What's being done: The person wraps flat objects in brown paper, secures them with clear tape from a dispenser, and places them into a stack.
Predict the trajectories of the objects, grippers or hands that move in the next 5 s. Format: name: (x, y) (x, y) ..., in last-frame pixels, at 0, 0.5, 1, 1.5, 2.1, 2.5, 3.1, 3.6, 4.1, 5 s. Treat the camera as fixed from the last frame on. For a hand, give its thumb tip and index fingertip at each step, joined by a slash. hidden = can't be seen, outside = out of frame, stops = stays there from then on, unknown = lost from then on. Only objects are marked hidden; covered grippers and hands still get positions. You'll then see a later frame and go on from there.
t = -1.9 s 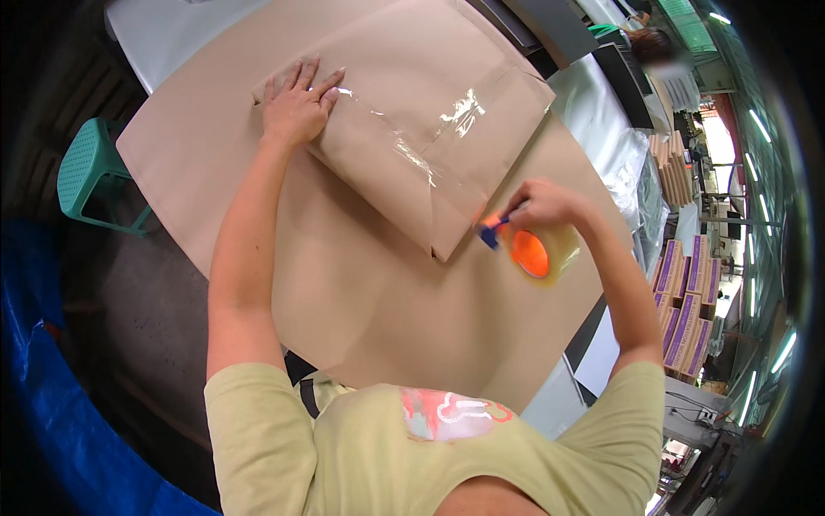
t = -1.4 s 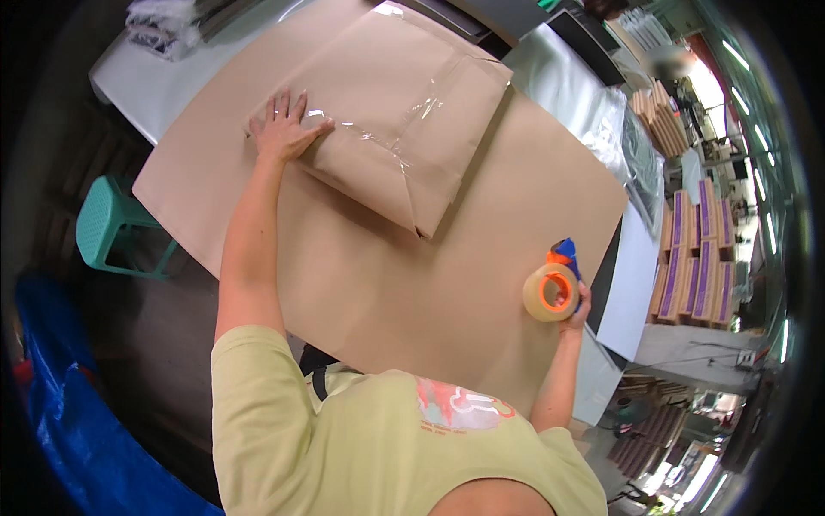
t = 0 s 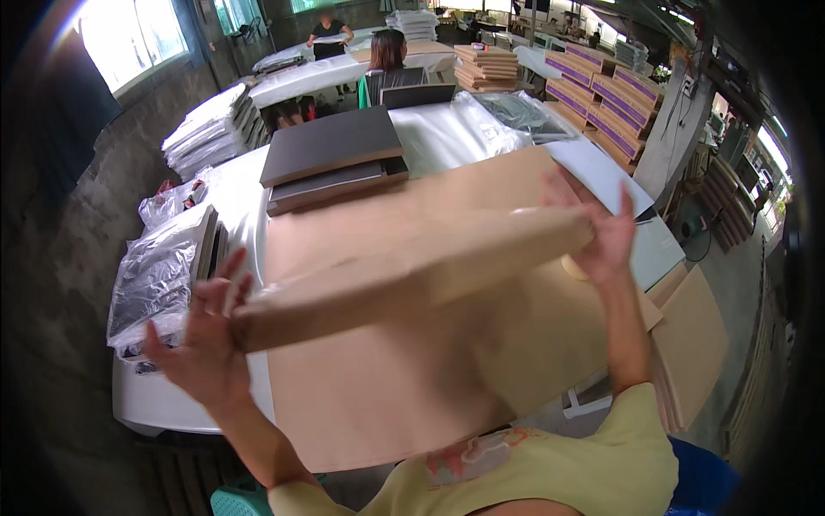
taped brown paper package: (412, 273) (382, 178) (379, 173) (376, 187) (671, 288) (702, 337) (686, 344) (686, 340) (693, 338) (693, 338)
left hand: (147, 321)/(218, 290) (217, 151)/(214, 134) (227, 141)/(212, 146) (249, 269)/(252, 247) (580, 229)/(565, 217) (689, 274)/(675, 271) (673, 293)/(664, 284) (676, 297)/(670, 279) (496, 437)/(487, 436) (223, 424)/(213, 421)
right hand: (613, 178)/(552, 169) (533, 43)/(515, 64) (481, 32)/(462, 52) (482, 214)/(480, 207) (702, 353)/(692, 356) (727, 373)/(723, 381) (704, 381)/(705, 383) (706, 378)/(706, 382) (649, 333)/(661, 313) (373, 343)/(355, 320)

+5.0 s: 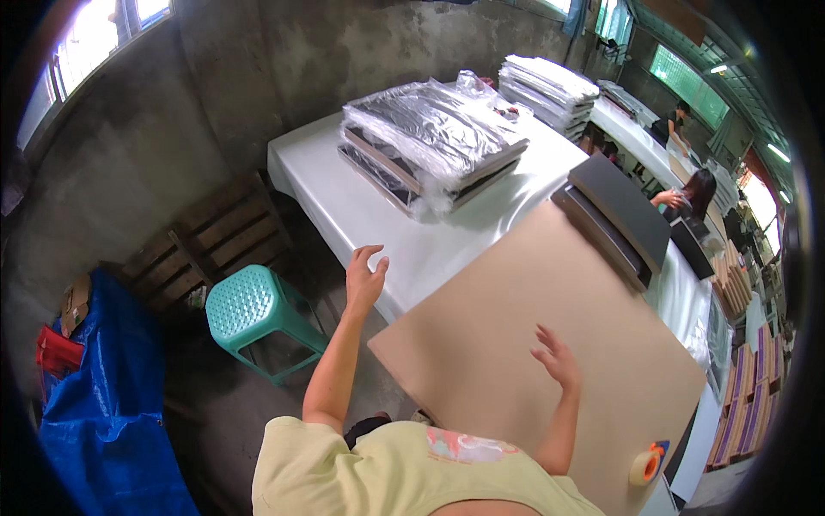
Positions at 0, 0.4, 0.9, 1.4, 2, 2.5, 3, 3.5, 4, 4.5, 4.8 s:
plastic-wrapped black boards: (432, 129) (432, 129) (435, 137) (415, 197) (417, 214) (460, 286) (654, 273) (618, 291) (625, 294) (623, 294) (625, 324)
left hand: (385, 259)/(379, 248) (422, 193)/(416, 177) (422, 201)/(418, 190) (368, 200)/(375, 208) (360, 206)/(368, 217) (384, 273)/(377, 273) (571, 310)/(564, 288) (496, 317)/(503, 295) (510, 318)/(513, 300) (528, 313)/(521, 290) (525, 317)/(517, 293)
right hand: (535, 352)/(542, 327) (492, 185)/(485, 198) (467, 159)/(465, 170) (402, 264)/(397, 280) (485, 177)/(495, 200) (537, 305)/(550, 316) (672, 411)/(680, 404) (630, 423)/(647, 415) (631, 414)/(638, 414) (622, 426)/(633, 423) (615, 421)/(630, 420)

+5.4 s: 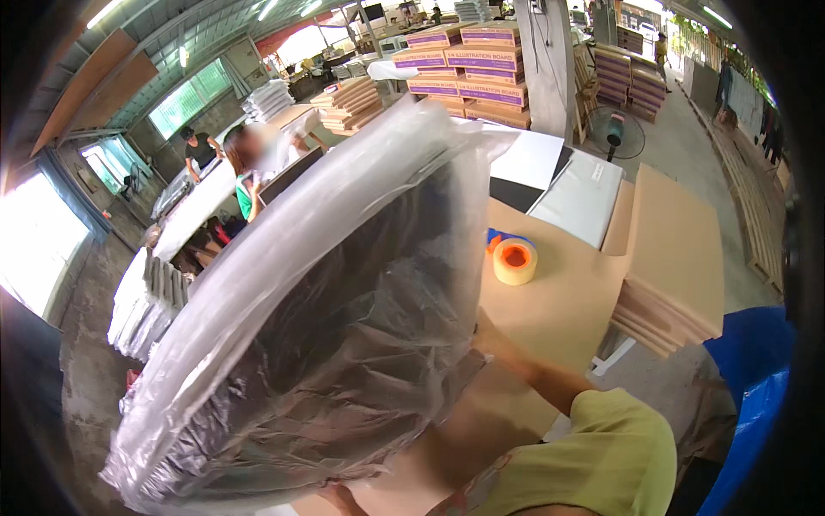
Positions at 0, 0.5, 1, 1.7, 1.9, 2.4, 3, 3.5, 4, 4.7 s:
plastic-wrapped black boards: (322, 329) (350, 339) (299, 332) (401, 370) (403, 363) (406, 359) (403, 358) (400, 358) (403, 362) (412, 366)
large brown wrapping paper sheet: (516, 329) (516, 329) (516, 329) (516, 329) (516, 329) (299, 506) (274, 500) (281, 490) (280, 486) (449, 430)
left hand: (331, 480)/(310, 473) (333, 470)/(310, 466) (338, 454)/(311, 445) (372, 415)/(371, 434) (326, 448)/(312, 461) (310, 513)/outside (287, 513)/outside (300, 510)/(299, 515) (305, 504)/(280, 494) (298, 496)/(280, 475)
right hand: (453, 356)/(456, 309) (451, 360)/(452, 321) (440, 336)/(448, 312) (451, 327)/(471, 328) (449, 315)/(468, 314) (446, 309)/(461, 307) (448, 310)/(469, 308) (446, 313)/(467, 311) (445, 317)/(464, 317) (448, 324)/(467, 318)

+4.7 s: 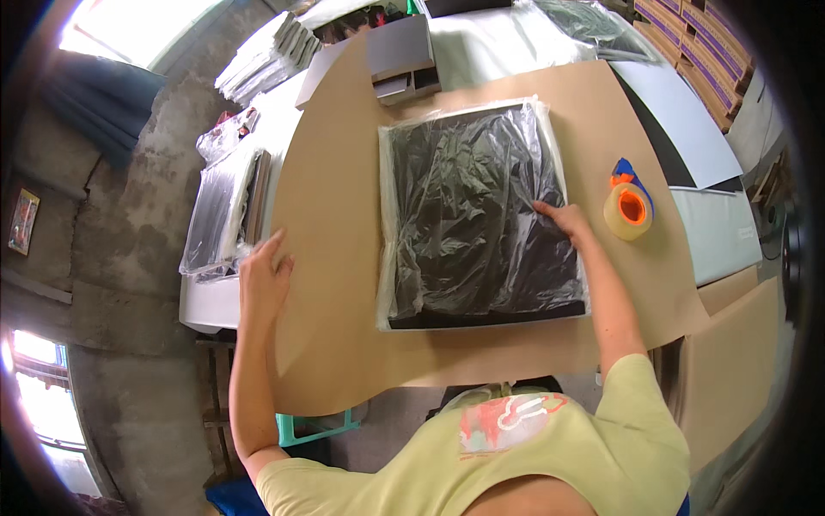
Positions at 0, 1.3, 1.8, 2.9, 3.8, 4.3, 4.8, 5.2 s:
blue and orange tape dispenser: (628, 205) (628, 205) (628, 205) (628, 205) (650, 218) (706, 220) stops
plastic-wrapped black boards: (477, 217) (551, 193) (548, 193) (564, 199) stops
large brown wrapping paper sheet: (355, 245) (485, 229) (482, 238) (481, 236) (496, 216) (496, 216) (502, 214) (485, 215)
left hand: (286, 258)/(285, 231) (545, 270)/(543, 229) (574, 270)/(539, 228) (413, 221)/(410, 223) (498, 284)/(488, 252) unknown
right hand: (535, 207)/(555, 219) (542, 200)/(566, 218) (532, 211)/(576, 198) (551, 224)/(594, 205) (665, 226)/(670, 210) (667, 234)/(682, 216) (669, 218)/(675, 216) (520, 197)/(535, 204)

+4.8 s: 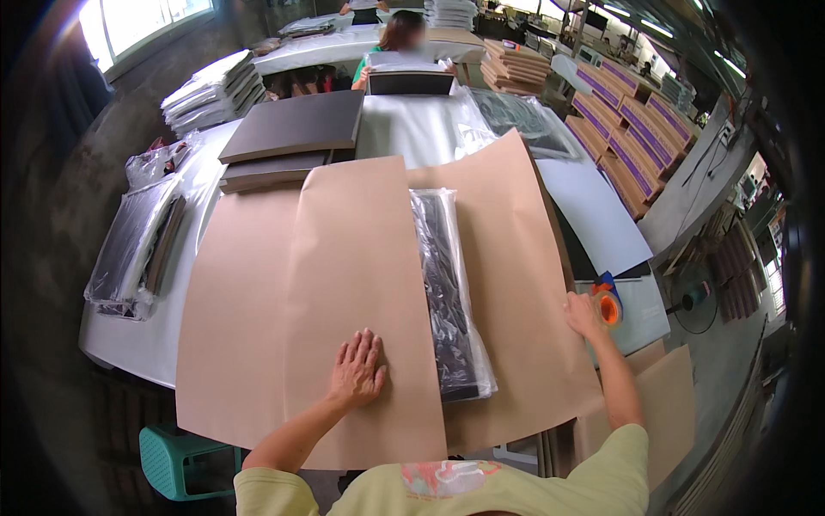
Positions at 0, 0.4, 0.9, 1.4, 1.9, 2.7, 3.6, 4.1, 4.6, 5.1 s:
blue and orange tape dispenser: (606, 304) (606, 304) (606, 304) (606, 304) (606, 304) (606, 304) (594, 310) (528, 255) (375, 244) (329, 241)
large brown wrapping paper sheet: (387, 303) (367, 305) (372, 303) (374, 309) (376, 318) (383, 312) stops
left hand: (385, 368)/(376, 337) (381, 369)/(385, 340) (367, 353)/(375, 340) (353, 335)/(358, 320) (356, 341)/(356, 321) (336, 337)/(346, 324) (327, 335)/(340, 323) (351, 338)/(361, 322) (341, 325)/(350, 312) (330, 217)/(334, 216)
right hand: (563, 307)/(570, 304) (399, 294)/(415, 301) (367, 334)/(376, 344) (355, 343)/(362, 346) (480, 351)/(489, 354) (458, 317)/(466, 321) (610, 319)/(623, 307) (539, 268)/(558, 252) (361, 263)/(401, 255) (330, 267)/(344, 251)

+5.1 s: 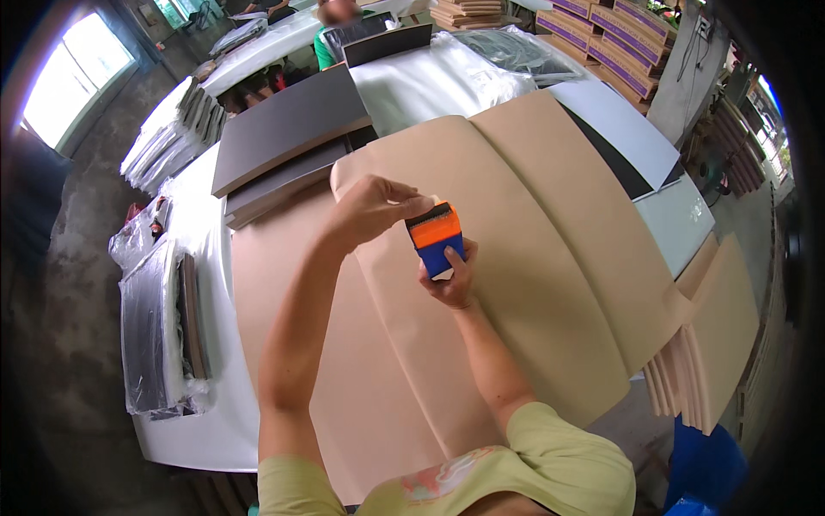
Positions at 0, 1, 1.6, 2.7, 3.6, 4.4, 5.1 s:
blue and orange tape dispenser: (437, 240) (438, 292) (464, 321) (644, 300) (636, 237) stops
large brown wrapping paper sheet: (477, 277) (477, 277) (477, 277) (488, 300) (492, 326) (481, 309) (479, 310)
left hand: (423, 209)/(421, 206) (407, 221)/(385, 182) (446, 253)/(434, 220) (514, 404)/(514, 366) (471, 448)/(491, 383) (442, 423)/(467, 406) (427, 423)/(397, 396)
right hand: (421, 267)/(443, 244) (428, 289)/(434, 269) (452, 313)/(462, 300) (667, 291)/(654, 285) (486, 489)/(483, 480) (558, 418)/(567, 406) (586, 329)/(581, 299)

